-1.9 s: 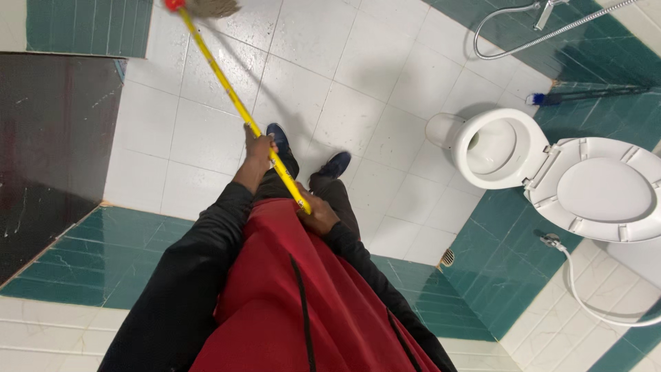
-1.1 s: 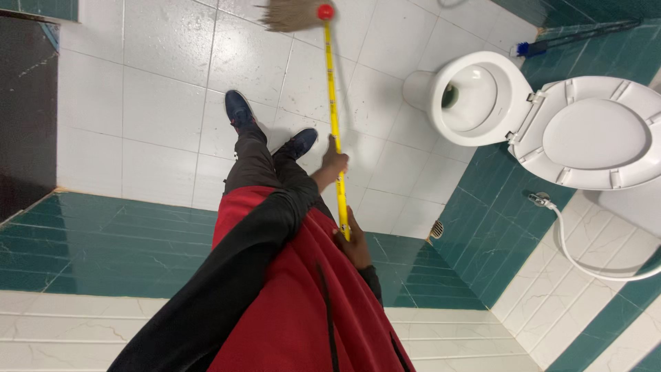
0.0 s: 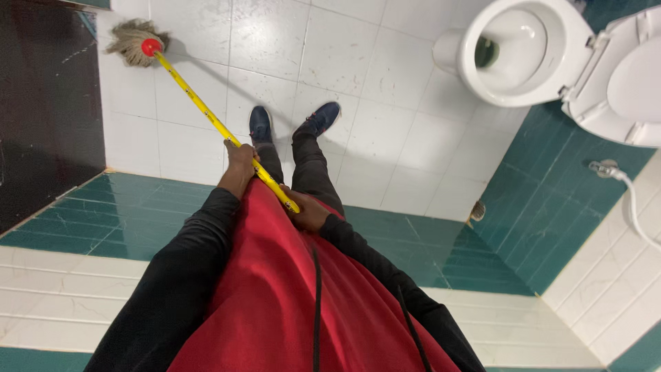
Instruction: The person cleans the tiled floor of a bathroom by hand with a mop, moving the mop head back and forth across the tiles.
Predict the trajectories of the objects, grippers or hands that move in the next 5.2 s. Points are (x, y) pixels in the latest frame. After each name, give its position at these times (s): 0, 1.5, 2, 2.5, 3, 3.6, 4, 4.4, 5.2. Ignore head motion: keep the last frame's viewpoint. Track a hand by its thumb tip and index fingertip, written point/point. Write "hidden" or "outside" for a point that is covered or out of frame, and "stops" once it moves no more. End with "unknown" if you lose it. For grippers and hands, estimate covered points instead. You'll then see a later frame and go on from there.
yellow-handled string mop: (215, 121) (197, 127) (270, 97) (394, 95) (356, 54) outside outside (456, 4) (328, 36)
left hand: (250, 148)/(224, 140) (237, 163)/(224, 149) (290, 139)/(274, 124) (386, 139)/(373, 109) (360, 106)/(347, 84) (303, 40)/(275, 21) (375, 42)/(360, 14) (430, 51)/(427, 20) (315, 85)/(306, 56)
right hand: (284, 212)/(281, 184) (235, 238)/(240, 209) (293, 216)/(303, 189) (360, 204)/(384, 185) (348, 179)/(364, 154) (330, 109)/(339, 74) (366, 92)/(386, 71) (406, 76)/(432, 67) (297, 156)/(318, 134)

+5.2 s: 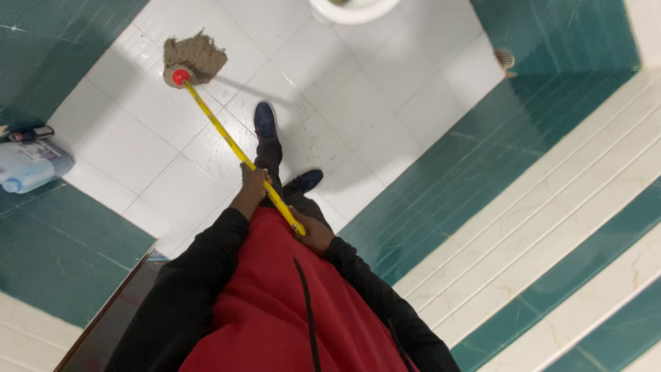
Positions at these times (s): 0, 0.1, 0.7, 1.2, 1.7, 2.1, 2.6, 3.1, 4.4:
yellow-handled string mop: (233, 146) (247, 150) (366, 178) (319, 153) (210, 100) (250, 143) (322, 238) (315, 241) (264, 255)
left hand: (266, 169)/(244, 160) (275, 176)/(253, 166) (364, 197)/(352, 182) (327, 181)/(315, 157) (230, 126)/(209, 108) (260, 166)/(254, 155) (318, 263)/(311, 238) (313, 262)/(308, 237) (264, 279)/(259, 254)
right hand: (294, 234)/(292, 204) (302, 243)/(301, 213) (351, 278)/(367, 253) (307, 254)/(324, 228) (231, 203)/(242, 171) (250, 245)/(265, 218) (280, 331)/(300, 312) (276, 330)/(297, 309) (210, 357)/(236, 334)

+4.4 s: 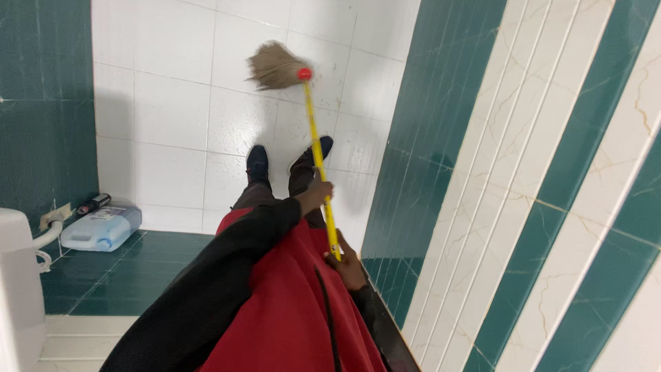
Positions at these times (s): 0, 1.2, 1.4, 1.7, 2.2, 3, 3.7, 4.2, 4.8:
yellow-handled string mop: (317, 151) (207, 156) (208, 169) (262, 192) (351, 240) (233, 222) (237, 185) (280, 142) (220, 159)
left hand: (334, 180)/(317, 166) (233, 178)/(219, 162) (232, 185)/(215, 174) (267, 190)/(282, 203) (352, 257)/(341, 234) (253, 222)/(248, 219) (260, 192)/(260, 195) (302, 158)/(296, 154) (250, 161)/(246, 163)
right hand: (324, 254)/(336, 228) (249, 245)/(251, 215) (250, 254)/(251, 224) (285, 280)/(293, 251) (335, 337)/(350, 311) (281, 305)/(277, 271) (281, 271)/(282, 241) (288, 237)/(299, 207) (290, 219)/(278, 193)

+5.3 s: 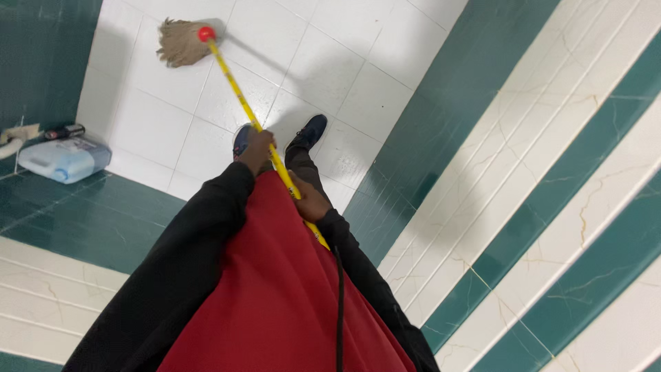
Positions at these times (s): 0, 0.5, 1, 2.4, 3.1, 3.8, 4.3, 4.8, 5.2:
yellow-handled string mop: (251, 116) (351, 96) (320, 65) outside outside outside outside outside outside
left hand: (270, 129)/(268, 130) (360, 119)/(353, 111) (334, 93)/(330, 89) (419, 42)/(416, 35) outside outside outside outside outside
right hand: (287, 197)/(289, 170) (344, 192)/(363, 164) (340, 158)/(349, 126) (418, 70)/(430, 65) (468, 6)/outside (506, 24)/(526, 14) outside outside outside

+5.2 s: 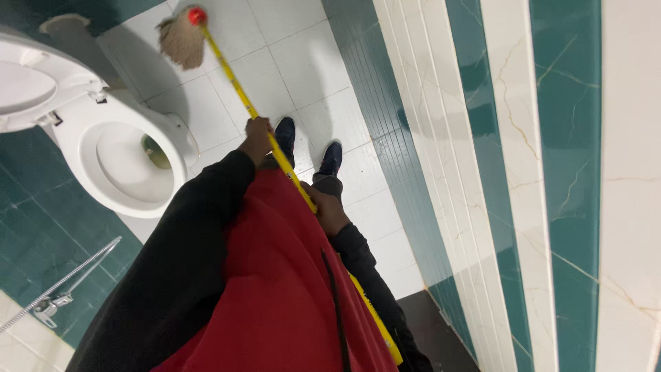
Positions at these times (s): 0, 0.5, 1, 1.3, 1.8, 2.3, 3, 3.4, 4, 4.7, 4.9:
yellow-handled string mop: (252, 112) (313, 90) (248, 122) (261, 150) (353, 218) (357, 277) (243, 240) (255, 277) (324, 349) (324, 322) (314, 300)
left hand: (266, 117)/(262, 119) (324, 101)/(319, 99) (262, 126)/(257, 127) (265, 148)/(266, 149) (350, 211)/(346, 213) (352, 282)/(345, 272) (253, 221)/(250, 221) (258, 252)/(259, 254) (325, 338)/(322, 337) (324, 313)/(321, 309) (314, 284)/(312, 286)
right hand: (300, 208)/(301, 182) (321, 204)/(330, 176) (298, 219)/(297, 190) (310, 246)/(306, 221) (360, 318)/(359, 310) outside/(351, 367) (266, 346)/(270, 316) outside/(279, 351) outside outside outside

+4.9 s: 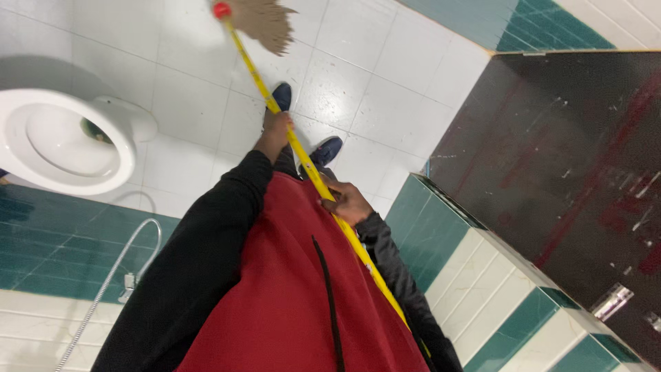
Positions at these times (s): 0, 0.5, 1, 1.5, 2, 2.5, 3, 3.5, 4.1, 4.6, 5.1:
yellow-handled string mop: (272, 103) (203, 60) (340, 107) (434, 157) (372, 123) (239, 71) (311, 111) (424, 177) (393, 175) (275, 156) (251, 171)
left hand: (288, 105)/(288, 109) (218, 69)/(218, 70) (336, 115)/(333, 115) (421, 166)/(417, 158) (366, 133)/(362, 130) (238, 78)/(243, 81) (308, 112)/(304, 111) (406, 178)/(402, 168) (381, 176)/(377, 169) (276, 152)/(271, 149) (250, 158)/(254, 160)
right hand: (320, 198)/(318, 172) (271, 155)/(264, 129) (362, 211)/(370, 187) (415, 252)/(426, 233) (368, 227)/(379, 203) (297, 177)/(294, 146) (355, 217)/(359, 178) (418, 282)/(432, 258) (373, 275)/(388, 251) (297, 268)/(302, 234) (289, 277)/(291, 245)

